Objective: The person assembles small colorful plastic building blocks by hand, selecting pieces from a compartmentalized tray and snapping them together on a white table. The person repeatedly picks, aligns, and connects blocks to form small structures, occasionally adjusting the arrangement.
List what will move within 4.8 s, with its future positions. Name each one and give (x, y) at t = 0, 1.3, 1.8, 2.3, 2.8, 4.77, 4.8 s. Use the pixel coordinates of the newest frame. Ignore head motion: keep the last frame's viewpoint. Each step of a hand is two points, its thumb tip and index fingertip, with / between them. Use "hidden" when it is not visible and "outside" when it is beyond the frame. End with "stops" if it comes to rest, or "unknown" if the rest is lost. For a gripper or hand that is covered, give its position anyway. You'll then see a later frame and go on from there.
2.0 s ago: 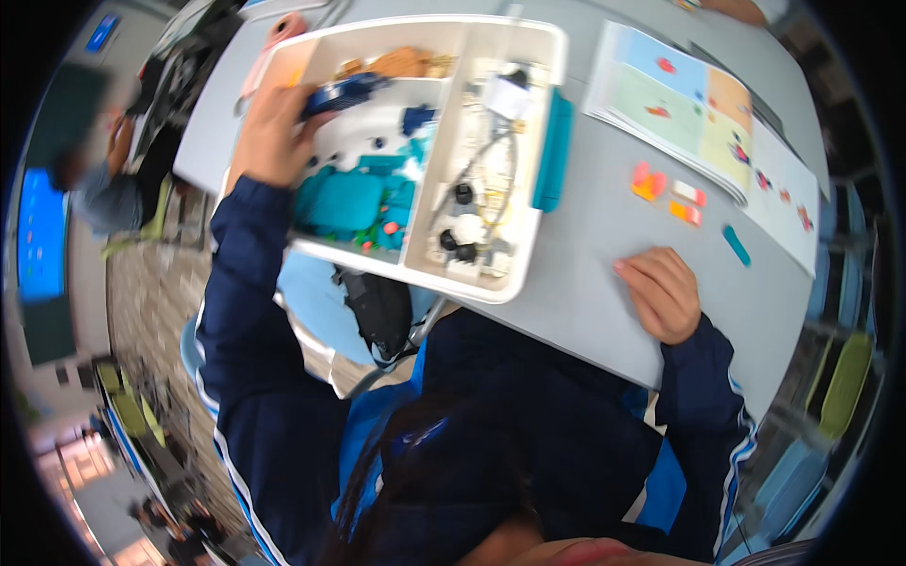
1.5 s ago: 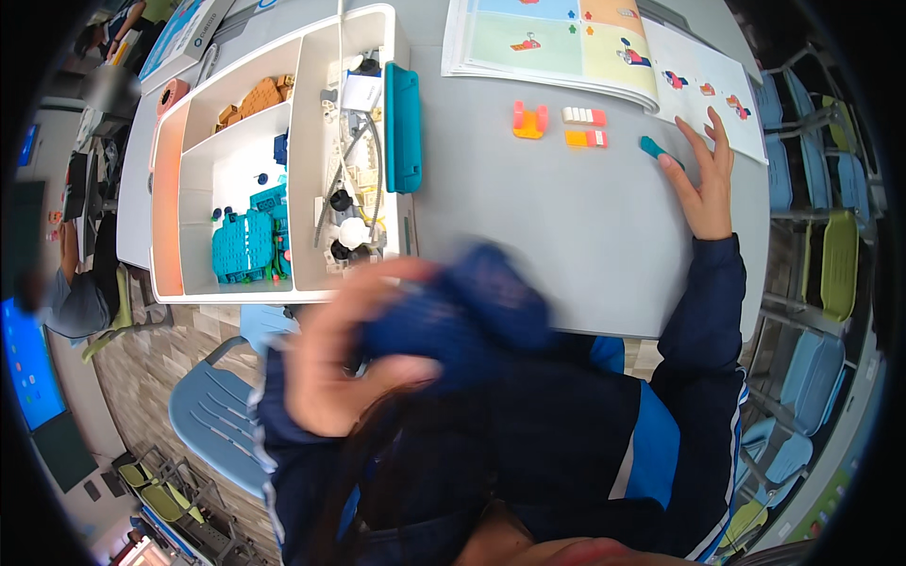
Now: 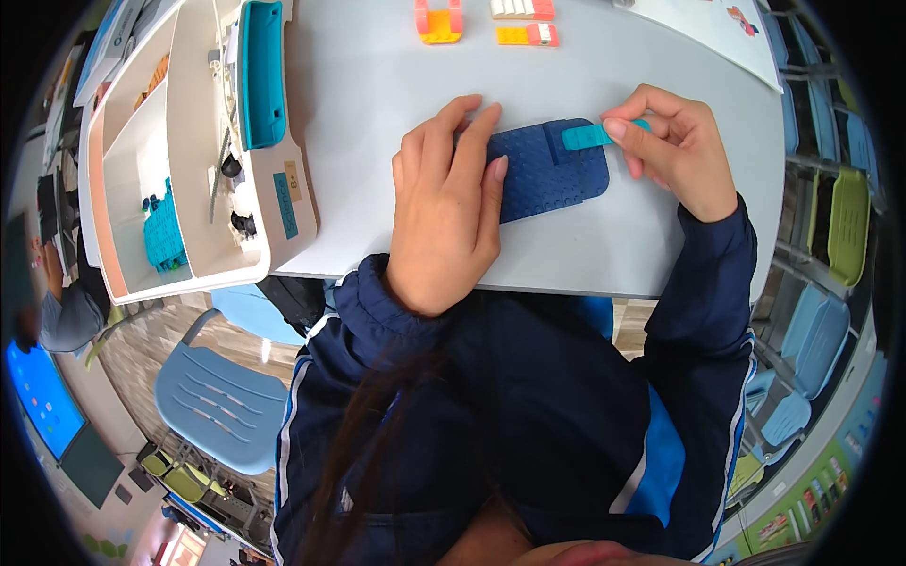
large dark blue rounded plate: (535, 170) (534, 184) (546, 207) (564, 217) (563, 219) (424, 183) (404, 188)
teal brick separator: (603, 134) (622, 116) (599, 108) (580, 103) (602, 115) hidden hidden
left hand: (496, 166)/(491, 108) (466, 221)/(536, 165) (509, 238)/(544, 214) (519, 253)/(559, 230) (520, 259)/(561, 234) (436, 226)/(425, 181) (417, 244)/(398, 199)
right hand: (609, 128)/(608, 130) (628, 111)/(612, 100) (598, 89)/(596, 102) (564, 87)/(590, 105) (584, 104)/(590, 84) (588, 147)/(590, 106) (592, 140)/(595, 99)

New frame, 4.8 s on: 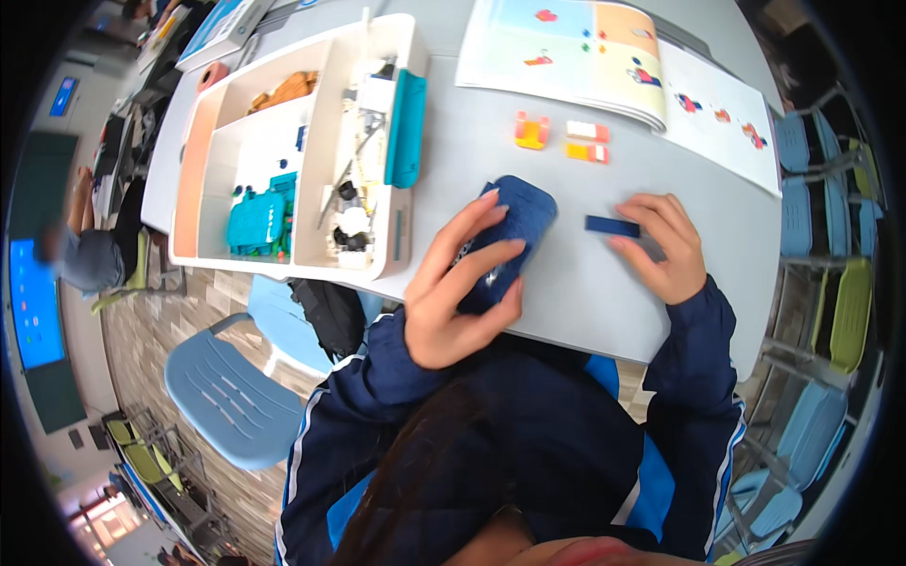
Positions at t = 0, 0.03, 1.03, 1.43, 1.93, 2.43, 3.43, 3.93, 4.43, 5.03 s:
large dark blue rounded plate: (503, 241) (494, 239) (272, 144) stops
teal brick separator: hidden hidden hidden hidden hidden hidden (742, 233) (720, 219) (706, 219) (700, 224)
left hand: (502, 275)/(504, 239) (490, 282)/(489, 245) (256, 170)/(281, 135) (253, 171)/(272, 133) (188, 173)/(188, 157) (233, 145)/(227, 132) (200, 144)/(197, 139) (193, 160)/(191, 143) (297, 197)/(297, 175) (300, 195)/(299, 178)
right hand: (616, 238)/(621, 206) (619, 233)/(625, 202) (676, 196)/(677, 182) (685, 193)/(685, 181) (725, 192)/(729, 184) (745, 198)/(748, 193) (733, 207)/(737, 201) (707, 201)/(708, 193) (690, 195)/(693, 183) (679, 196)/(684, 188)

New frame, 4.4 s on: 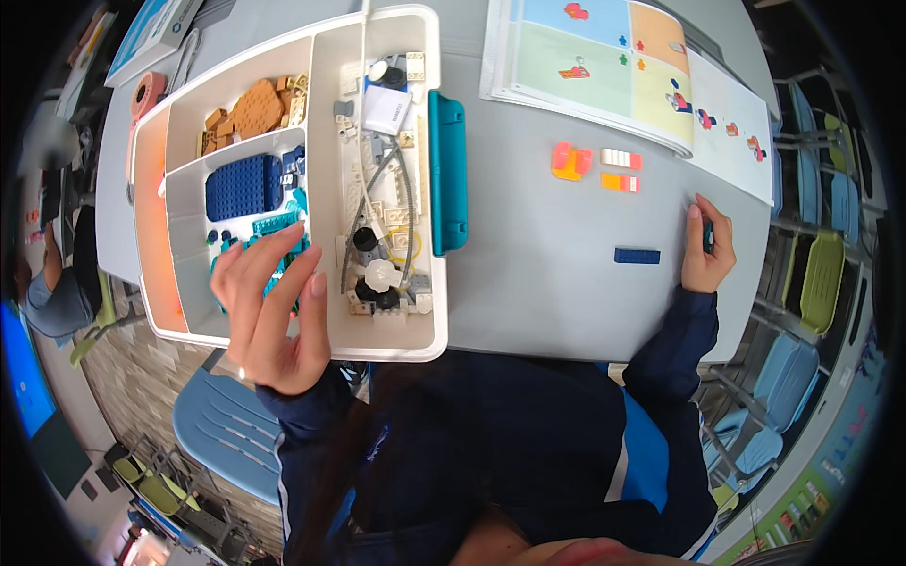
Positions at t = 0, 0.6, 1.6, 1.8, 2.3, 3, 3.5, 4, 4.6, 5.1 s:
teal brick separator: (708, 235) (705, 244) (697, 227) (696, 226) (694, 225) (696, 222) (691, 222) (688, 222) (691, 259) hidden
left hand: (316, 273)/(313, 249) (317, 268)/(315, 251) (344, 259)/(345, 239) (365, 262)/(372, 235) (420, 311)/(425, 292) (393, 255)/(397, 244) (419, 286)/(422, 267) (414, 101)/(407, 94) (291, 69)/(299, 64) (295, 66)/(308, 44)
right hand: (695, 211)/(698, 199) (687, 216)/(694, 209) (701, 217)/(706, 212) (701, 218)/(706, 214) (698, 218)/(704, 213) (700, 218)/(704, 212) (695, 219)/(699, 216) (696, 218)/(699, 218) (706, 240)/(715, 240) (428, 58)/(435, 48)

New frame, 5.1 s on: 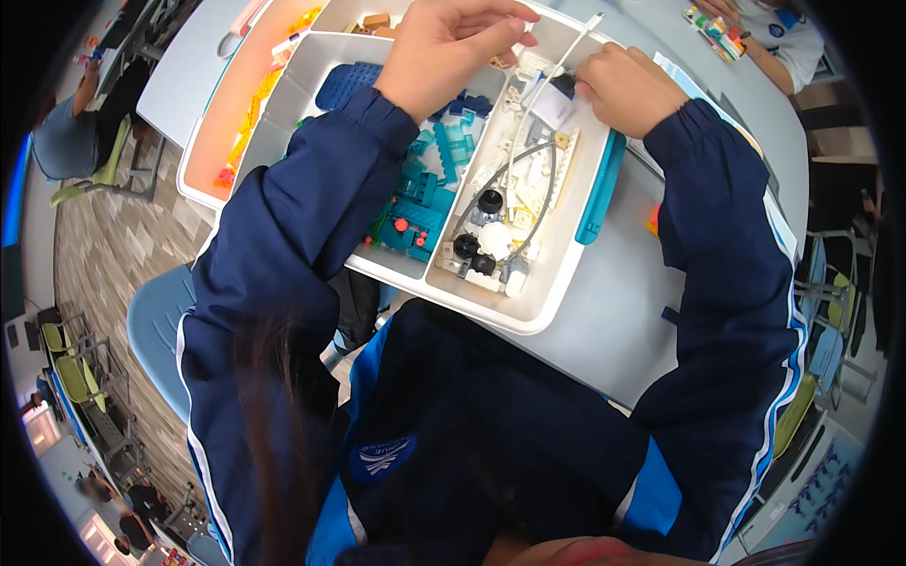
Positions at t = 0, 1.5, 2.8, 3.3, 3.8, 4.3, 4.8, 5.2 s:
small white piece: hidden hidden (184, 260) (204, 269) (205, 275) (210, 269) (216, 263) (224, 263)
pink rounded brick: hidden hidden hidden hidden hidden (305, 173) (315, 159) (256, 81)
left hand: (513, 23)/(525, 15) (477, 19)/(482, 12) (172, 264)/(176, 246) (191, 273)/(197, 255) (199, 272)/(205, 257) (203, 268)/(209, 254) (207, 264)/(213, 249) (206, 267)/(215, 242)
right hand: (585, 87)/(591, 82) (529, 64)/(527, 60) (317, 29)/(302, 14) (297, 42)/(290, 35) (293, 154)/(283, 160) (292, 150)/(283, 166) (297, 146)/(290, 151) (247, 92)/(228, 93)

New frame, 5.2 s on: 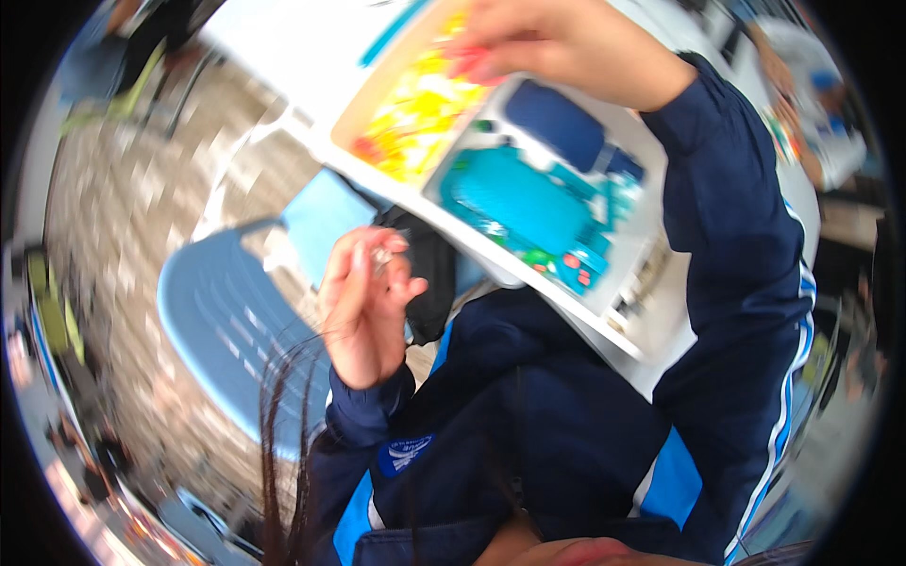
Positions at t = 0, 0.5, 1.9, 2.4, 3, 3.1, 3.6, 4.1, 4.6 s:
long narrow dark blue plate: hidden (732, 378) hidden (712, 368) (708, 366) stops
small white piece: (381, 258) (640, 402) (685, 335) (690, 346) stops
pink rounded brick: (469, 61) (658, 395) (699, 329) stops
small dark blue brick: hidden hidden hidden hidden hidden hidden hidden (615, 161) (737, 372)
left hand: (359, 259)/(373, 229) (646, 385)/(659, 386) (674, 338)/(708, 320) (673, 432)/(710, 424) (543, 191)/(568, 169) (546, 163)/(572, 141) (556, 171)/(574, 151) (558, 146)/(564, 128) (701, 389)/(723, 381)
right hand: (486, 79)/(459, 66) (666, 399)/(662, 375) (692, 334)/(704, 320) (720, 371)/(729, 360) (689, 166)/(689, 148) (660, 157)/(651, 141) (625, 166)/(610, 144) (626, 166)/(628, 153) (737, 379)/(743, 371)

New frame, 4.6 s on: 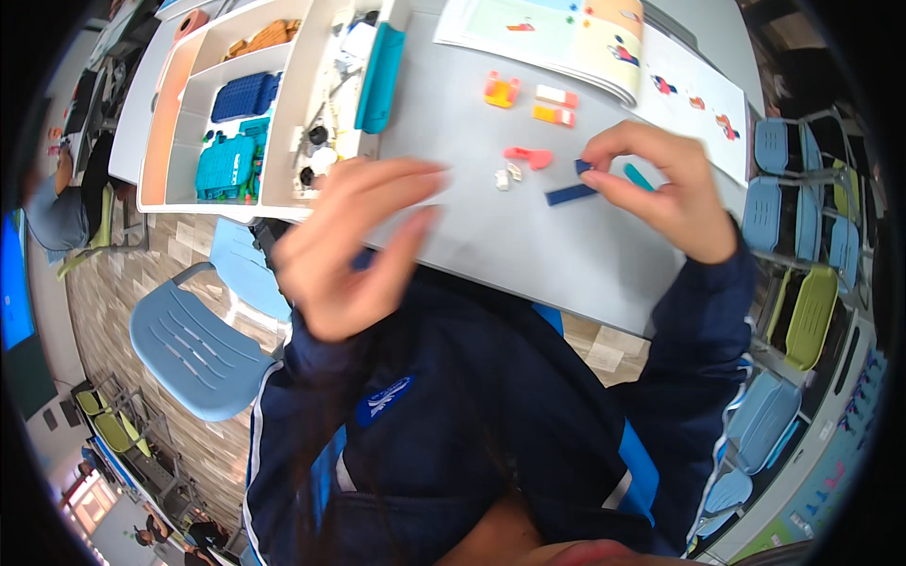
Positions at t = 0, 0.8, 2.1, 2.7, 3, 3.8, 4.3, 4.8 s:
long narrow dark blue plate: (572, 194) (566, 196) (539, 219) (533, 197) (533, 197) (533, 197) (533, 197) (520, 227)
small white piece: (503, 180) (503, 180) (493, 181) (491, 179) (499, 193) (515, 195) (521, 193) (509, 222)
small white piece: (515, 171) (515, 171) (515, 171) (507, 172) (516, 181) (559, 172) (543, 189) (542, 198)
small dark blue brick: (583, 167) (518, 193) (525, 186) stops
left hand: (402, 210)/(407, 174) (495, 225)/(526, 214) (485, 195)/(496, 170) (485, 191)/(500, 162) (491, 205)/(501, 184) (505, 202)/(515, 186) (503, 198)/(520, 184) (485, 224)/(510, 215)
right hand: (587, 175)/(583, 155) (572, 211)/(568, 180) (533, 212)/(532, 180) (515, 193)/(515, 174) (522, 193)/(522, 175) (563, 183)/(558, 156) (548, 199)/(543, 180) (544, 206)/(536, 193)

